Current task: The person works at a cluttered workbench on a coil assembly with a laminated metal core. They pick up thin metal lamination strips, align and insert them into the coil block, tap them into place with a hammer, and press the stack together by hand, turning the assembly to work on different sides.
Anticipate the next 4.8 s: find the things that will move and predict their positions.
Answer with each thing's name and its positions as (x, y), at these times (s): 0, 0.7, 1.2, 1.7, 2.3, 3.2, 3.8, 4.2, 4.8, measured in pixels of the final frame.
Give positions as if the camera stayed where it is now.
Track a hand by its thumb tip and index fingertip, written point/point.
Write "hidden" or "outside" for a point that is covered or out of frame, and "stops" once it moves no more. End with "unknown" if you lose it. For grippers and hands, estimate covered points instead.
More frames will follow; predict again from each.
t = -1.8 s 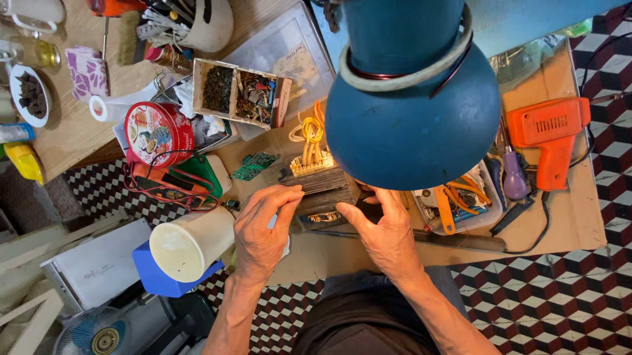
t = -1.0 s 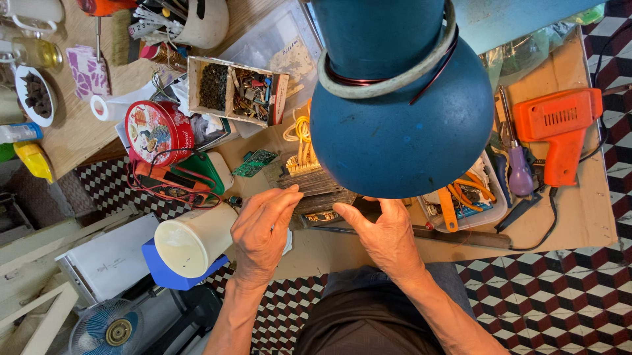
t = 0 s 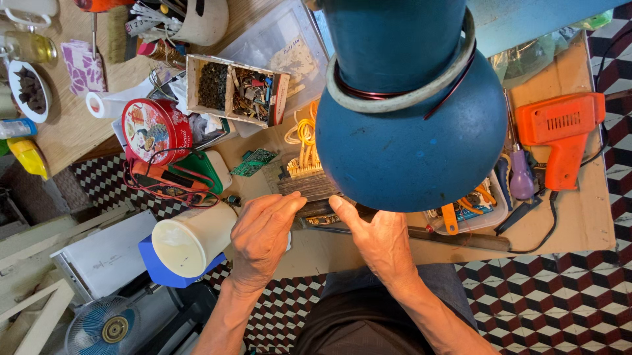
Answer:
transformer with laminated core and yellow wires: (313, 192) (312, 188) (317, 175) (320, 172) (322, 153) (312, 156) (319, 151) (312, 154) (321, 148)
hammer with wooden handle: (437, 237) (437, 237) (437, 237) (429, 229) (427, 234) (370, 179) (328, 185) (341, 178) (376, 180)
left hand: (296, 210)/(299, 197) (301, 203)/(293, 183) (299, 178)/(295, 153) (303, 169)/(294, 138) (303, 151)/(297, 120) (311, 183)/(292, 121) (309, 183)/(295, 118) (306, 186)/(293, 121) (314, 179)/(297, 118)
right hand: (334, 203)/(342, 195) (341, 185)/(359, 163) (333, 168)/(352, 142) (403, 233)/(411, 213) (419, 255)/(426, 239) (352, 206)/(351, 164) (317, 210)/(307, 176) (330, 208)/(328, 170) (356, 205)/(355, 170)

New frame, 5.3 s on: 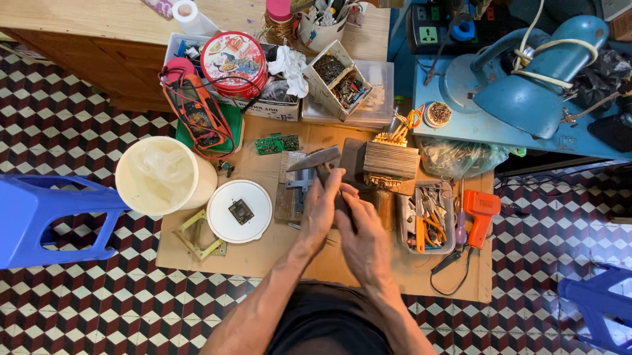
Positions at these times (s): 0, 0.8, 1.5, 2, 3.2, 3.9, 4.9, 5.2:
hammer with wooden handle: (334, 192) (336, 210) (341, 220) (341, 223) (363, 239) (381, 246) stops
bunch of thin metal lamination strips: hidden hidden hidden hidden (304, 175) (297, 166) (376, 272) (405, 236)
left hand: (336, 172)/(344, 173) (336, 160)/(347, 182) (334, 167)/(344, 188) (337, 169)/(346, 191) (314, 192)/(295, 170) (302, 173)/(296, 172) (378, 246)/(391, 260) (403, 236)/(406, 235)
right hand: (340, 216)/(346, 196) (395, 165)/(398, 152) (395, 166)/(400, 153) (395, 166)/(400, 153) (372, 263)/(372, 241) (380, 282)/(387, 265) (411, 240)/(377, 242) (422, 255)/(390, 244)

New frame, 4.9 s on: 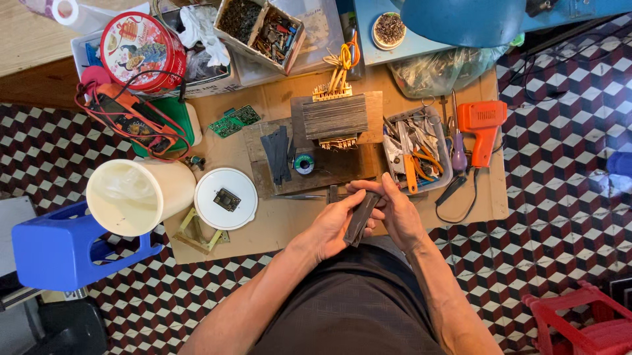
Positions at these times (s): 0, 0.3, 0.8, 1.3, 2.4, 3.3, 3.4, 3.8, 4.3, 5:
transformer with laminated core and yellow wires: (335, 117) (335, 117) (335, 117) (335, 117) (335, 117) (335, 117) (335, 117) (335, 117) (330, 125) (325, 130)
bunch of thin metal lamination strips: (361, 218) (379, 175) (319, 128) (336, 92) (398, 102) (378, 110) hidden hidden hidden hidden
thin metal lamination strip: hidden hidden hidden hidden hidden hidden (391, 105) (351, 139) (336, 123) (331, 131)
left hand: (358, 191)/(377, 201) (372, 180)/(380, 175) (321, 120)/(298, 96) (295, 107)/(279, 91) (337, 120)/(283, 75) (296, 121)/(262, 98) (293, 119)/(261, 94) (342, 151)/(347, 132) (324, 131)/(326, 122) (322, 137)/(323, 127)
right hand: (389, 177)/(357, 186) (401, 191)/(370, 185) (342, 146)/(339, 132) (343, 112)/(340, 99) (390, 126)/(397, 113) (389, 112)/(388, 114) (398, 113)/(391, 117) (355, 152)/(360, 143) (345, 137)/(357, 124) (341, 145)/(352, 129)

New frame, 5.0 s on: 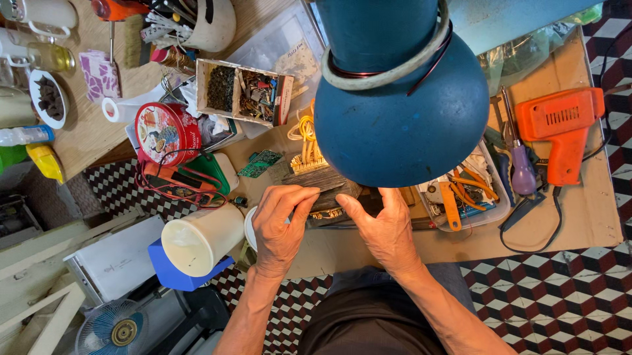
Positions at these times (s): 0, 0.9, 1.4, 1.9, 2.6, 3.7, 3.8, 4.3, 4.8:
transformer with laminated core and yellow wires: (318, 187) (318, 188) (320, 184) (326, 178) (327, 174) (317, 186) stops
thin metal lamination strip: hidden hidden hidden hidden (402, 135) (319, 192) (323, 187) stops
left hand: (315, 197)/(312, 189) (316, 196)/(318, 185) (293, 194)/(292, 171) (295, 184)/(294, 161) (296, 183)/(295, 157) (308, 198)/(308, 189) stops
right hand: (340, 200)/(356, 172) (340, 199)/(357, 171) (338, 183)/(354, 160) (351, 172)/(361, 152) (401, 152)/(401, 153) (357, 195)/(376, 168) (346, 198)/(366, 172) (344, 197)/(359, 176) (345, 197)/(355, 177)

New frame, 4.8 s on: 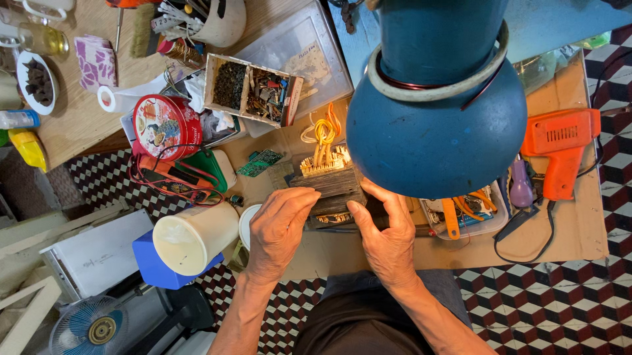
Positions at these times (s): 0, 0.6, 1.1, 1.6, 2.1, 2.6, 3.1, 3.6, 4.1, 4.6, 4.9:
transformer with laminated core and yellow wires: (327, 189) (327, 190) (329, 186) (336, 176) (333, 177) (322, 195) (327, 189) stops
thin metal lamination strip: hidden hidden hidden hidden (395, 147) (347, 223) (330, 186) (333, 189) stops
left hand: (313, 203)/(313, 194) (315, 207)/(319, 192) (309, 190)/(300, 163) (309, 178)/(304, 155) (312, 180)/(305, 155) (336, 231)/(328, 206) (318, 198)/(318, 186) stops
right hand: (351, 205)/(363, 185) (350, 205)/(363, 184) (349, 179)/(368, 168) (359, 166)/(372, 154) (399, 162)/(411, 165) (363, 233)/(364, 224) (352, 196)/(366, 176) stops

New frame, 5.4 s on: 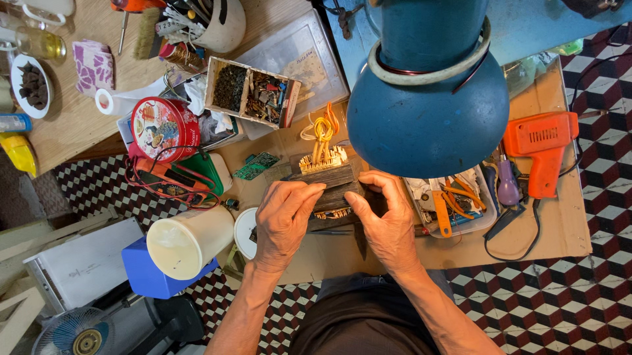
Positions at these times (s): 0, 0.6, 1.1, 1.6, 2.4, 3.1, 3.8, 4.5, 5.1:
thin metal lamination strip: hidden hidden hidden hidden (385, 159) (371, 176) (329, 183) stops
left hand: (318, 196)/(319, 185) (315, 200)/(327, 182) (313, 189)/(285, 159) (309, 176)/(304, 156) (308, 182)/(304, 159) (325, 200)/(293, 169) (314, 193)/(314, 184) stops
right hand: (349, 198)/(361, 179) (349, 198)/(361, 179) (347, 178)/(363, 159) (346, 166)/(361, 151) (384, 171)/(396, 168) (389, 193)/(389, 180) (347, 194)/(362, 174) stops

